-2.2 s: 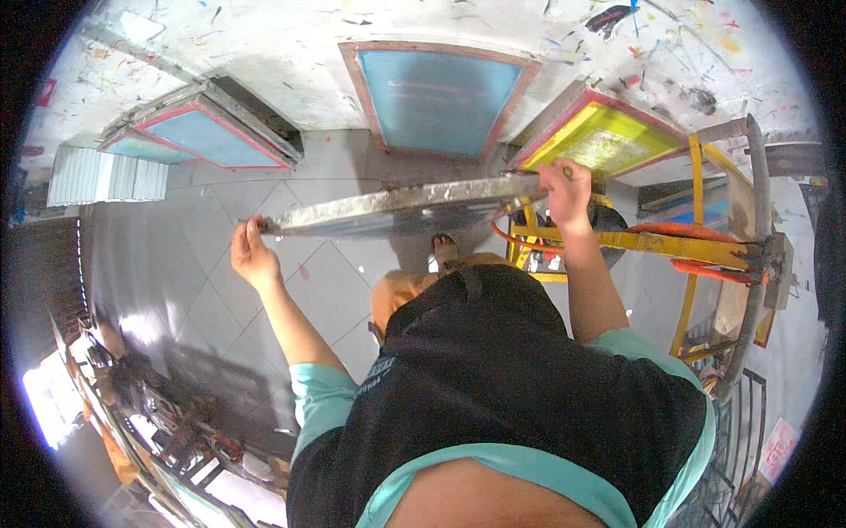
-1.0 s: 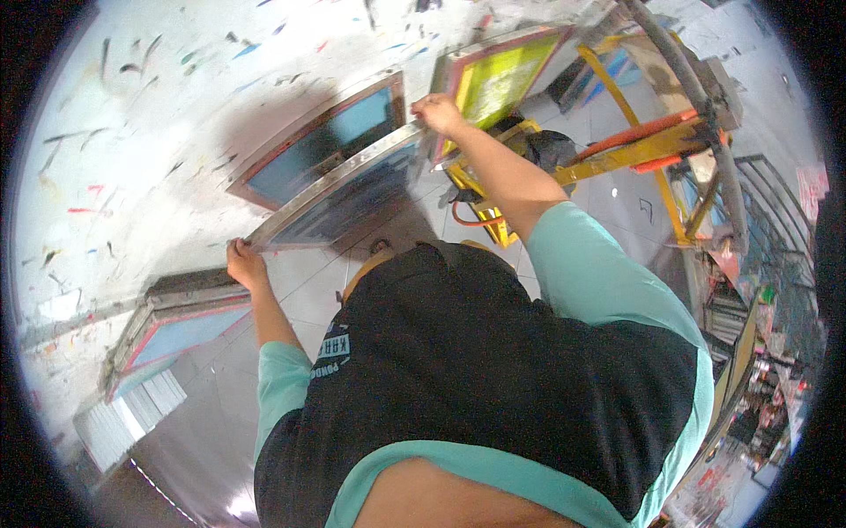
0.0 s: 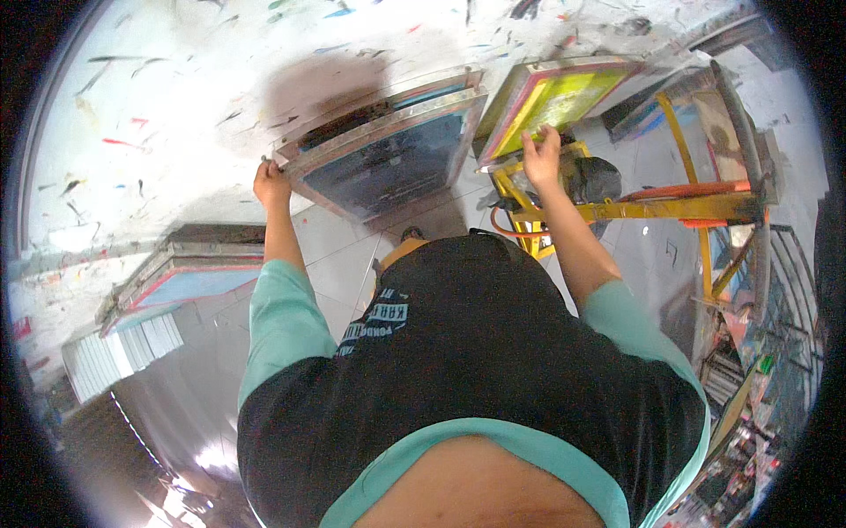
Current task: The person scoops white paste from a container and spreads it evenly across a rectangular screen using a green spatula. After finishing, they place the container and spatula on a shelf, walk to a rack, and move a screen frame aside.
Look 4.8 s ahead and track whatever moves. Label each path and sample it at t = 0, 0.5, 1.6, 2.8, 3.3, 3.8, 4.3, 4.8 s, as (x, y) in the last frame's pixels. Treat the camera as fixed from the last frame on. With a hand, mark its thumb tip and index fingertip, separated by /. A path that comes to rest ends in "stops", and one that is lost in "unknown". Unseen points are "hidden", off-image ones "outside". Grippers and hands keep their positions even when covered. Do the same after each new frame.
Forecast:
dark blue mesh screen frame: (383, 165) (382, 162) (212, 284) stops
light blue screen frame with pink border: (192, 284) (192, 284) (192, 284) (179, 289) (178, 301) (198, 333) (216, 342) (220, 345)
left hand: (275, 161)/(275, 164) (278, 144)/(270, 148) (414, 391)/(416, 397) (247, 394)/(257, 385) (201, 347)/(211, 342) (196, 334)/(201, 341) (221, 357)/(220, 361) (227, 360)/(224, 364)
right hand: (524, 135)/(544, 126) (555, 168)/(570, 162) (392, 251)/(395, 236) (182, 260)/(172, 254) (183, 274)/(172, 273) (162, 281)/(149, 270) (182, 236)/(175, 223) (182, 226)/(179, 222)

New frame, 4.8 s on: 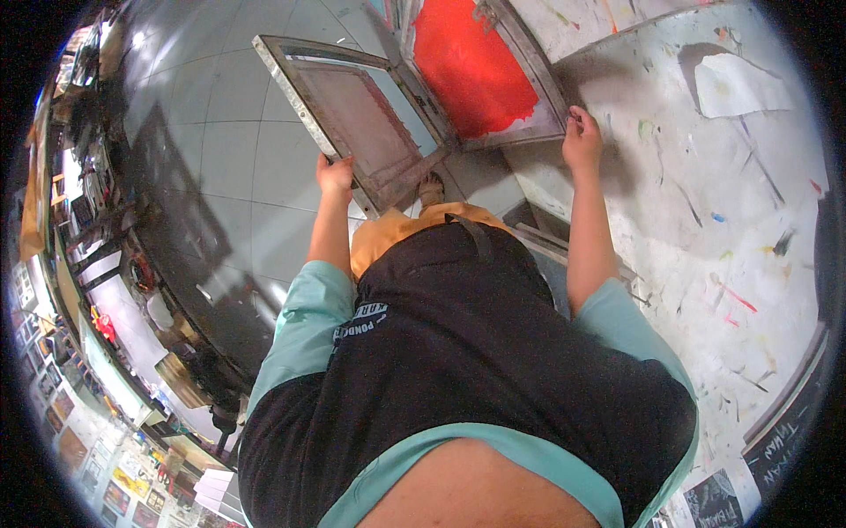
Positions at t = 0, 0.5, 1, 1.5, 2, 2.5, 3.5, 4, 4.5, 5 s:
light blue screen frame with pink border: (357, 121) (355, 119) (358, 110) (387, 75) (423, 60) (430, 55) (491, 24) stops
left hand: (352, 159)/(337, 146) (345, 153)/(334, 140) (345, 142)/(333, 129) (411, 106)/(386, 95) (497, 77)/(449, 69) (519, 72)/(472, 64) (311, 213)/(299, 227) (321, 303)/(326, 310) (220, 283)/(235, 291) (184, 336)/(197, 343)
right hand: (570, 118)/(572, 107) (568, 117)/(568, 105) (565, 116)/(566, 106) (564, 115)/(566, 105) (578, 117)/(599, 108) (579, 136)/(599, 127) (478, 84)/(492, 60) (224, 110)/(211, 97) (152, 155)/(145, 147) (93, 184)/(92, 180)

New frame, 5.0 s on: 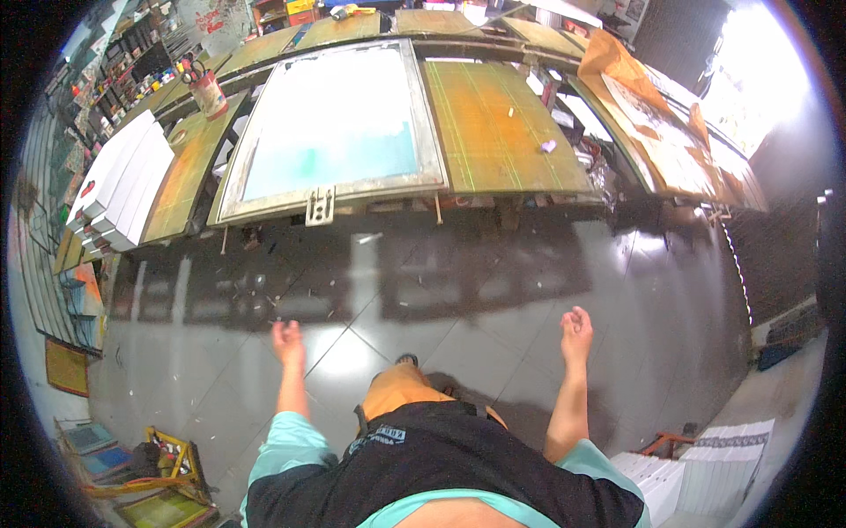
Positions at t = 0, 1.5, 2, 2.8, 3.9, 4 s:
teal screen frame coated with white paste: (333, 129) (332, 119) (318, 173) (353, 343) (421, 359) (422, 358)
left hand: (294, 323)/(283, 322) (231, 140)/(242, 147) (226, 139)/(237, 140) (339, 237)/(351, 240) (330, 219)/(320, 225) (327, 220)/(316, 225)
right hand: (565, 317)/(572, 309) (450, 108)/(456, 119) (485, 297)/(492, 284) (412, 463)/(405, 446) (427, 453)/(415, 454) (429, 455)/(416, 455)

